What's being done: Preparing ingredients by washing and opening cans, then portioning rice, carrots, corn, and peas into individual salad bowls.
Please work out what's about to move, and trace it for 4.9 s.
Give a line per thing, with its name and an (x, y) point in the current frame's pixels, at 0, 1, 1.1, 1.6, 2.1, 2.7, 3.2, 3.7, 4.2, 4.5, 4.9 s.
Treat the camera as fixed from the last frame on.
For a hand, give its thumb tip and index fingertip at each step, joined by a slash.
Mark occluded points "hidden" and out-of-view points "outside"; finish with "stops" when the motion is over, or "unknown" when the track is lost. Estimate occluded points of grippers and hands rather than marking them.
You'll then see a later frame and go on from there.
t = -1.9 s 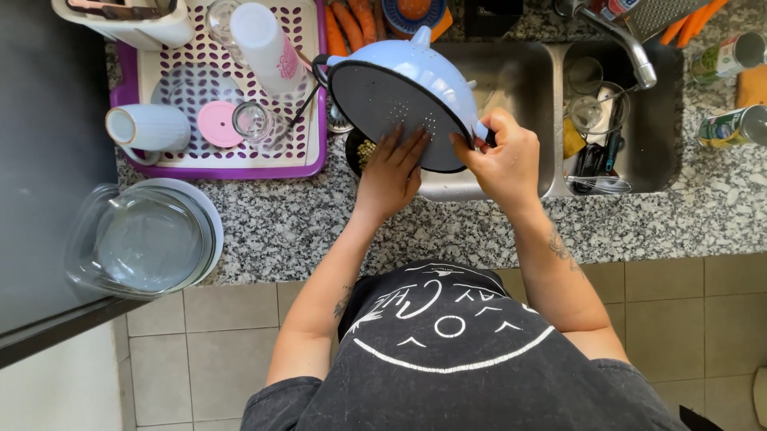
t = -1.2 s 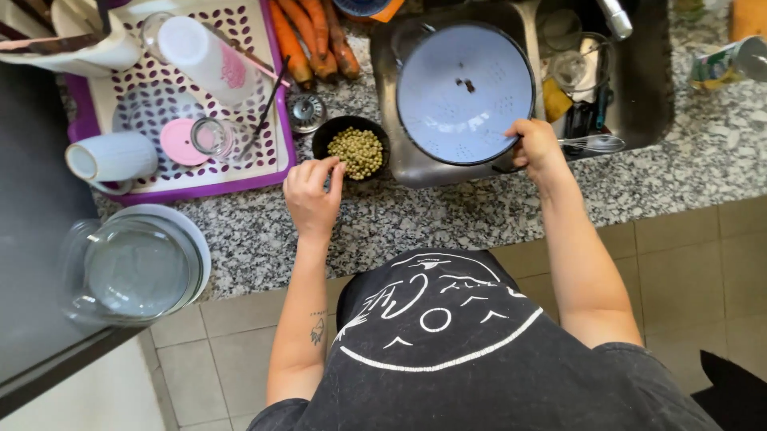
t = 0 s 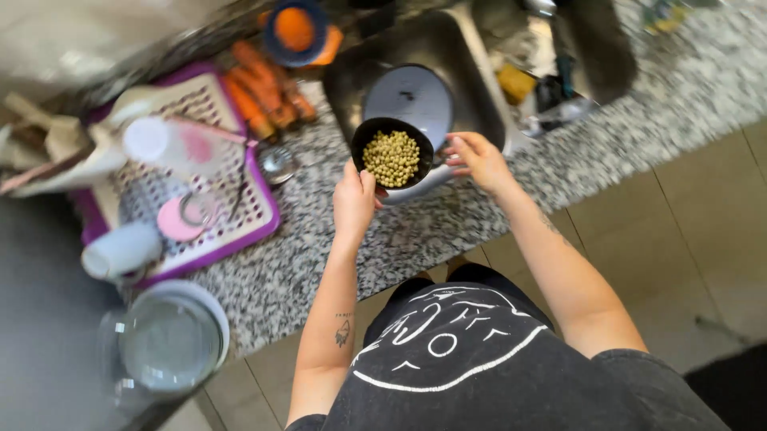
light blue colander: (410, 102) (410, 102) (410, 102) (410, 102) (410, 102) (410, 102) (410, 102) (410, 102) (410, 102) (410, 102) (412, 117)
black bowl of peas: (392, 154) outside outside outside outside outside hidden hidden hidden hidden hidden
left hand: (365, 174)/(365, 162) (575, 309)/(566, 279) (644, 328)/(628, 306) (716, 371)/(709, 365) (670, 402)/(657, 388) (663, 416)/(658, 404) outside (610, 304)/(616, 310) (488, 230)/(483, 222) (432, 186)/(414, 175) (384, 154)/(370, 144)
right hand: (456, 139)/(449, 137) outside outside outside outside outside outside (665, 321)/(671, 318) outside outside outside

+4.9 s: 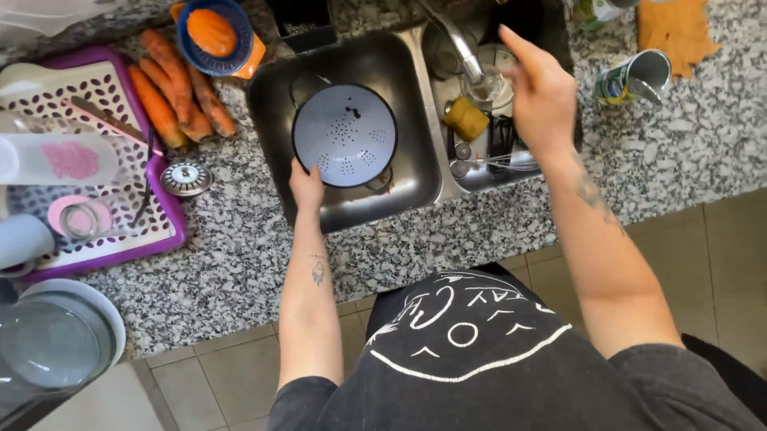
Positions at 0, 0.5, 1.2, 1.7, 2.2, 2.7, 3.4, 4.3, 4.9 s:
light blue colander: (344, 135) (348, 142) (359, 146) stops
dark green corn can: (633, 79) (633, 79) (633, 79) (654, 75) (661, 75) (690, 66) (738, 57) (644, 107) (516, 195)
light green pea can: (599, 10) (599, 10) (599, 10) (599, 10) (598, 11) (598, 13) (661, 79) (586, 181) (490, 256)
orange cleaning cloth: (675, 32) (675, 32) (675, 32) (675, 32) (675, 32) (675, 32) outside (589, 61) (683, 180)
left hand: (311, 167)/(300, 152) (323, 181)/(318, 175) (379, 186)/(365, 175) (646, 95)/(630, 31) outside (625, 0)/outside (715, 55)/(715, 24) (629, 143)/(648, 79) (518, 219)/(490, 179)
right hand: (519, 70)/(507, 33) (489, 191)/(494, 156) (694, 103)/(701, 89) (646, 111)/(677, 40) (634, 110)/(655, 54) (655, 102)/(678, 39) outside (579, 70)/(587, 48) (721, 153)/(700, 140)

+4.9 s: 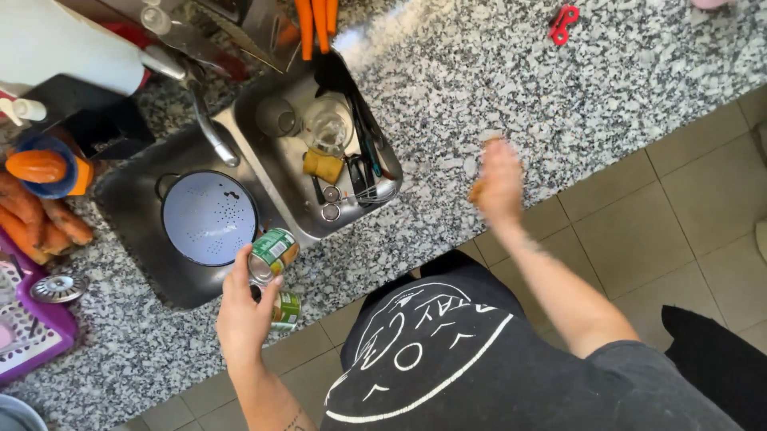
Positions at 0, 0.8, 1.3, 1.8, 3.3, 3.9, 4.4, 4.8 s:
dark green corn can: (272, 254) (720, 242) outside outside outside outside outside outside
light green pea can: (283, 309) (626, 263) outside hidden hidden outside outside outside
orange cleaning cloth: (482, 187) (584, 92) hidden hidden hidden hidden hidden hidden
left hand: (275, 276)/(250, 243) (597, 247)/(659, 221) outside outside outside outside outside outside
right hand: (495, 157)/(475, 149) (643, 273)/(673, 183) outside outside outside outside outside outside

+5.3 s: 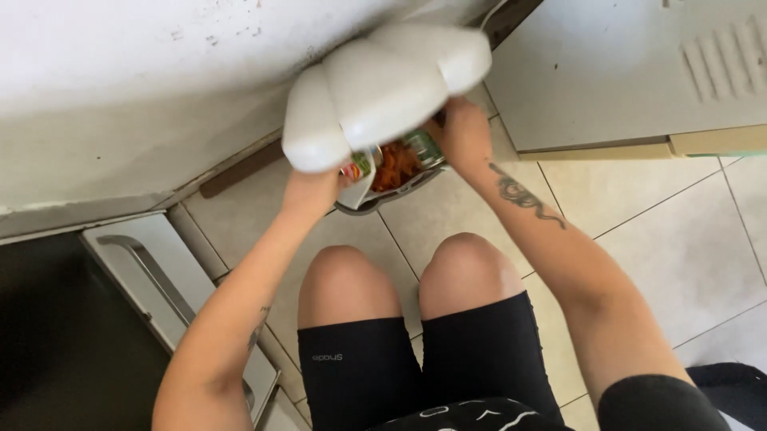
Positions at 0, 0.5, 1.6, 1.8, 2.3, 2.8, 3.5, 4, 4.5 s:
white trash bin lid: (381, 90) (381, 90) (371, 70) (383, 120) (383, 120) hidden hidden hidden hidden
white plastic trash bag: (357, 189) hidden (342, 172) hidden hidden hidden hidden hidden hidden
left hand: (351, 180)/(354, 147) (351, 168)/(355, 146) (332, 153)/(318, 120) (388, 264)/(384, 224) unknown
right hand: (410, 134)/(434, 106) (383, 139)/(403, 118) (521, 251)/(525, 229) (577, 355)/(582, 327) outside outside outside outside outside

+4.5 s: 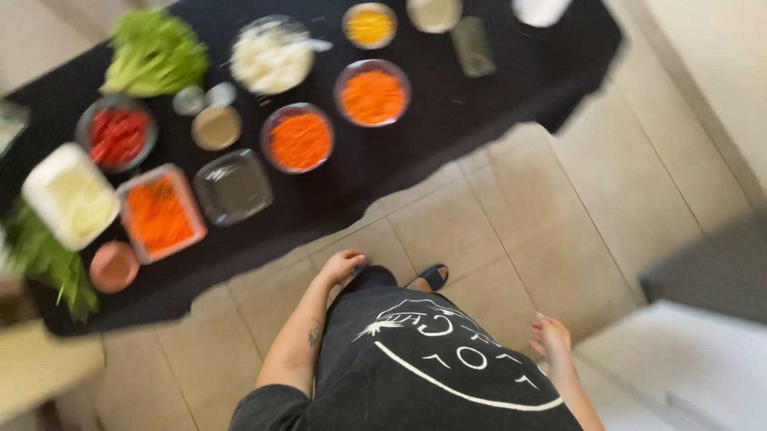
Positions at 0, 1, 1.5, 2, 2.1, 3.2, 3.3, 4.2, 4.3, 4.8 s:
left hand: (363, 257)/(363, 256) (353, 215)/(353, 215) (354, 281)/(353, 283) (326, 248)/(328, 249) (324, 255)/(326, 255) (584, 275)/(580, 272) (601, 281)/(596, 278) outside outside outside
right hand: (538, 313)/(538, 316) (499, 289)/(501, 293) (499, 272)/(502, 274) (392, 130)/(390, 125) (343, 133)/(340, 128) (528, 394)/(530, 398) (561, 405)/(562, 407) outside outside outside

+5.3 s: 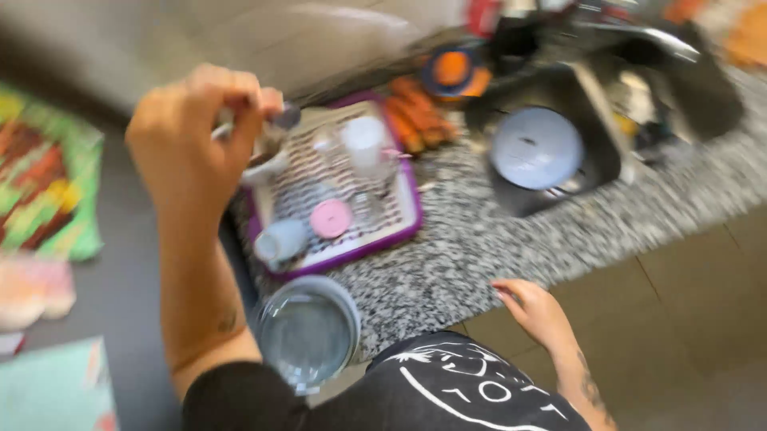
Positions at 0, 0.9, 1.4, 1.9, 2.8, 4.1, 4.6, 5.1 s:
metal spoon with dark handle: (273, 117) outside outside outside outside outside outside outside
left hand: (254, 89)/(251, 98) outside outside outside outside outside outside outside
right hand: (502, 295)/(492, 287) outside outside outside outside outside outside outside

